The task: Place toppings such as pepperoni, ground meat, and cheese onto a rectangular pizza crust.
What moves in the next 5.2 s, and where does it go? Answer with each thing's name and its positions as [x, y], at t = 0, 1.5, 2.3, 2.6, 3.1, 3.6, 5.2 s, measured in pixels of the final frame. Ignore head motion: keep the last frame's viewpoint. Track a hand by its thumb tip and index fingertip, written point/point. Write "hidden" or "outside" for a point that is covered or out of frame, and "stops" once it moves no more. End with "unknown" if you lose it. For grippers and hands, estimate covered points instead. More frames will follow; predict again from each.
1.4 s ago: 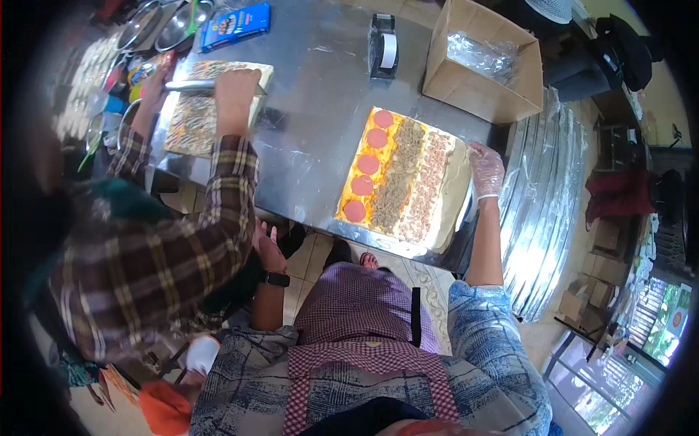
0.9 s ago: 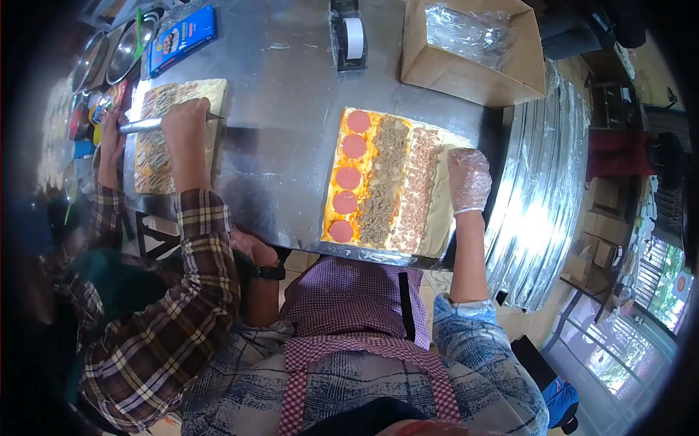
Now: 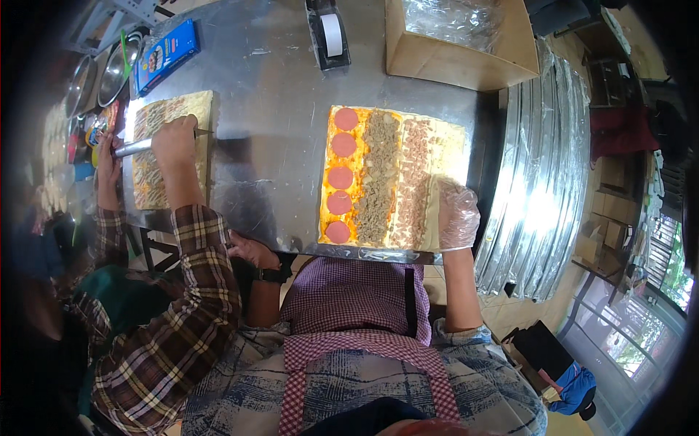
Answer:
right hand: [444, 193]/[447, 184] [458, 204]/[458, 197] [447, 206]/[453, 204] [439, 217]/[446, 217] [437, 236]/[442, 238] [437, 246]/[443, 249] [450, 156]/[458, 155]

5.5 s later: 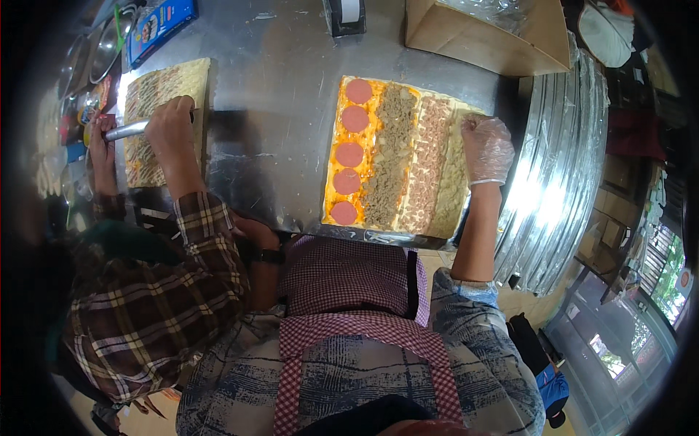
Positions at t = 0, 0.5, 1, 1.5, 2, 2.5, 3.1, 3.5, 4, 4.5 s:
rectangular pizza with rows of pepperoni, meat and cheese: [410, 157] [410, 157] [410, 157] [410, 157] [410, 157] [410, 157] [410, 157] [410, 157] [362, 150] [361, 148]
left hand: [183, 104]/[186, 107] [188, 97]/[191, 98] [202, 94]/[206, 94] [211, 87]/[217, 84] [213, 86]/[218, 87] [279, 191]/[269, 184] [276, 171]/[284, 153] [250, 136]/[266, 135] [246, 127]/[276, 133] [286, 139]/[303, 132]
right hand: [467, 122]/[476, 122] [483, 135]/[486, 134] [508, 173]/[513, 158] [499, 189]/[519, 166] [500, 188]/[525, 173] [500, 199]/[515, 176] [454, 171]/[464, 162] [428, 154]/[444, 147] [431, 144]/[427, 143] [438, 139]/[417, 144]

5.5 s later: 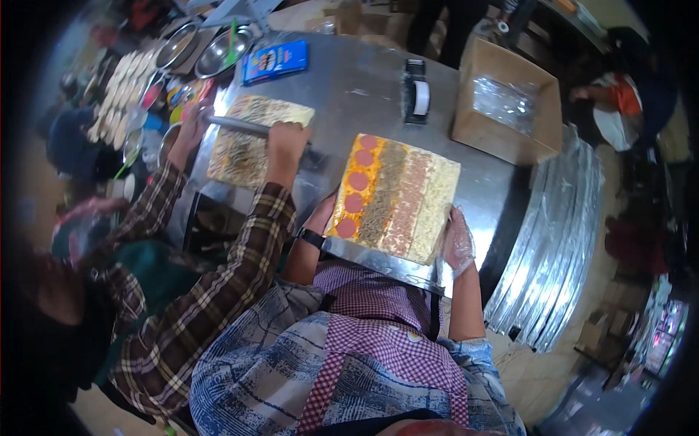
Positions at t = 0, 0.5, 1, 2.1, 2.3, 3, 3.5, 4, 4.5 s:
left hand: [338, 191]/[349, 187] [340, 189]/[348, 172] [365, 106]/[366, 102] [321, 203]/[320, 199] [314, 200]/[314, 198] [318, 208]/[315, 213] [321, 212]/[317, 215] [339, 229]/[335, 227] [338, 232]/[333, 232]
right hand: [457, 208]/[437, 205] [469, 238]/[473, 223] [466, 240]/[466, 225] [464, 238]/[464, 223] [463, 236]/[466, 220] [458, 230]/[471, 218] [456, 231]/[470, 218] [459, 233]/[480, 221] [472, 236]/[492, 226]

